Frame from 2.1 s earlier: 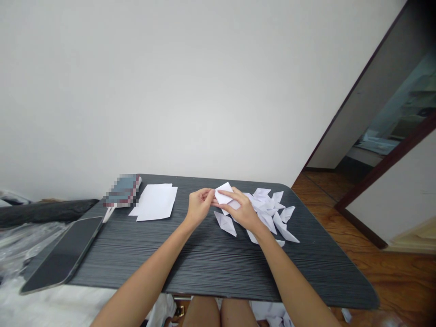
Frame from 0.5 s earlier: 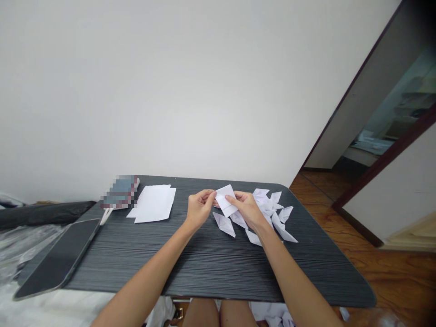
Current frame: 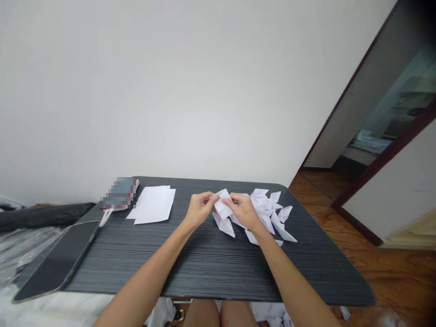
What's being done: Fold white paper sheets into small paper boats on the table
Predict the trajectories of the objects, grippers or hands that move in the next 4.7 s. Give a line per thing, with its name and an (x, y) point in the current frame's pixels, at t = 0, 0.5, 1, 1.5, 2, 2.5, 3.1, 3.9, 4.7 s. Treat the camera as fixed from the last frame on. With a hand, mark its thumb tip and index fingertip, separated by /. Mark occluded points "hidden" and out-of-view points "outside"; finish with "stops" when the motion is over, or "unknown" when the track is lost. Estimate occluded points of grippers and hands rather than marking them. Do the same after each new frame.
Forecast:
folded white paper: (223, 203) (222, 197) (227, 193) (228, 193) (229, 195) (227, 196) (225, 196) (227, 190) (197, 252)
left hand: (219, 197)/(220, 203) (218, 195)/(222, 197) (221, 199)/(227, 198) (221, 198)/(225, 193) (223, 200)/(225, 189) (225, 201)/(223, 188) (220, 201)/(223, 194) (219, 199)/(222, 196) (185, 266)/(199, 253)
right hand: (224, 201)/(224, 208) (227, 201)/(222, 197) (227, 196)/(227, 199) (229, 195)/(233, 201) (228, 196)/(234, 200) (226, 201)/(234, 182) (228, 199)/(222, 191) (228, 196)/(228, 180) (217, 262)/(197, 250)

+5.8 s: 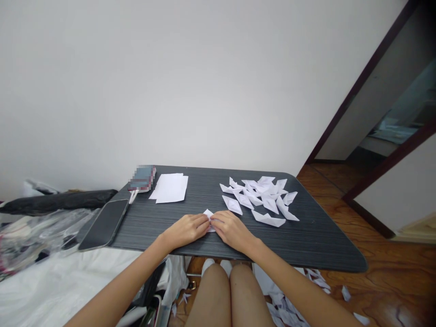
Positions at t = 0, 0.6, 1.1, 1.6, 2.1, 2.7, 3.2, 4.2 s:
left hand: (209, 232)/(211, 228) (209, 227)/(212, 227) (199, 225)/(200, 230) (188, 220)/(194, 218) (211, 232)/(221, 224) (200, 226)/(204, 225) (209, 220)/(210, 218) (207, 225)/(214, 223)
right hand: (214, 226)/(209, 226) (216, 224)/(211, 226) (218, 224)/(216, 228) (224, 219)/(220, 219) (221, 225)/(216, 224) (227, 226)/(226, 226) (221, 221)/(222, 218) (228, 226)/(224, 225)

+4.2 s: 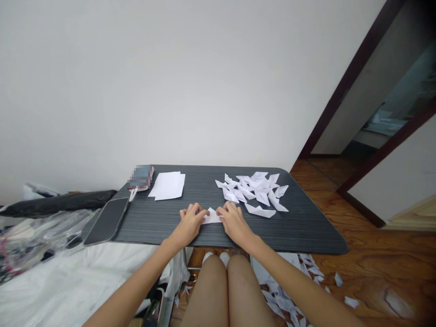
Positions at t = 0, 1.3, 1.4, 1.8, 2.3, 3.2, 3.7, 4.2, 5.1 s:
folded white paper: (211, 216) (215, 187) (215, 186) (216, 191) (218, 196) (221, 200) (219, 189) (216, 186) (216, 196)
left hand: (203, 218)/(209, 216) (207, 186)/(214, 193) (207, 185)/(214, 192) (206, 190)/(208, 193) (209, 194)/(212, 196) (211, 195)/(211, 194) (207, 194)/(209, 191) (204, 196)/(207, 189) (202, 198)/(201, 205)
right hand: (223, 218)/(218, 218) (223, 188)/(221, 189) (224, 188)/(220, 190) (228, 197)/(225, 180) (232, 191)/(226, 190) (230, 193)/(228, 192) (233, 187)/(228, 187) (228, 186)/(228, 184) (228, 192)/(231, 197)

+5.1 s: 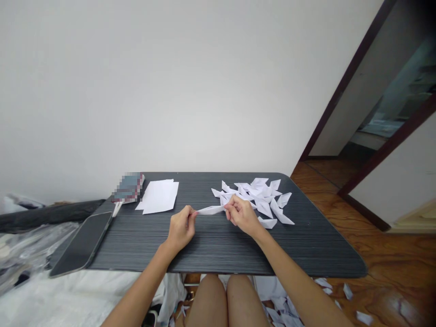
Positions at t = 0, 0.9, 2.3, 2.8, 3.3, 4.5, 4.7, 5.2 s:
folded white paper: (211, 210) (217, 186) (216, 189) (215, 190) (215, 198) (212, 190) (215, 190) (217, 195)
left hand: (195, 213)/(194, 221) (220, 191)/(221, 178) (212, 191)/(214, 181) (214, 193)/(209, 183) (214, 193)/(215, 191) (209, 190)/(208, 184) (212, 193)/(213, 186) (215, 196)/(217, 185)
right hand: (225, 205)/(229, 211) (219, 187)/(217, 179) (224, 188)/(217, 182) (220, 191)/(218, 182) (218, 196)/(217, 196) (218, 195)/(219, 194) (220, 190)/(220, 190) (221, 193)/(221, 195)

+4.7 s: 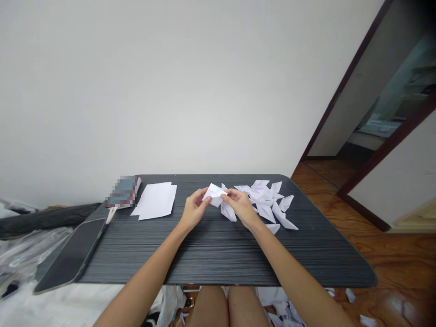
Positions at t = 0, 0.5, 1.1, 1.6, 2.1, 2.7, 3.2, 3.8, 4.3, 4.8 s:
folded white paper: (215, 194) (217, 200) (216, 202) (222, 204) (222, 202) (220, 202) (217, 201) (208, 245) stops
left hand: (212, 198)/(213, 190) (215, 201)/(217, 189) (216, 204)/(217, 204) (219, 207)/(216, 210) (216, 201)/(214, 199) (212, 195)/(222, 207) (214, 203)/(217, 197) (210, 235)/(214, 224) (202, 248)/(206, 248) (197, 244)/(200, 247)
right hand: (221, 195)/(220, 195) (221, 198)/(221, 200) (219, 204)/(216, 204) (221, 199)/(226, 197) (224, 196)/(228, 193) (221, 197)/(222, 200) (220, 201)/(222, 199) (214, 260)/(210, 249) (213, 252)/(210, 246) (215, 241)/(213, 246)

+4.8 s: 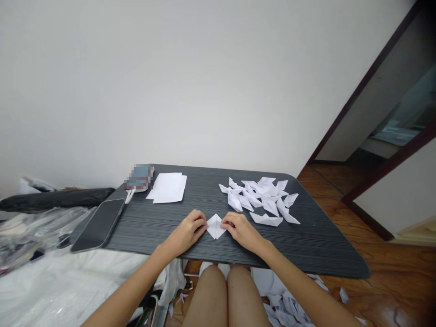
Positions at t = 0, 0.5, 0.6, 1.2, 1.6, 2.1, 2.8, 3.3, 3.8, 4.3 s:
left hand: (207, 225)/(209, 229) (208, 222)/(210, 226) (210, 224)/(213, 226) (213, 224)/(213, 227) (207, 221)/(208, 220) (206, 222)/(212, 217) (213, 225)/(217, 226) (217, 229)/(218, 231) (213, 231)/(214, 228) (214, 230)/(215, 234)
right hand: (223, 225)/(221, 229) (221, 224)/(221, 227) (221, 225)/(220, 226) (220, 225)/(222, 228) (219, 223)/(226, 225) (224, 227)/(224, 220) (231, 225)/(226, 229) (228, 229)/(225, 232) (228, 229)/(229, 227) (233, 236)/(233, 239)

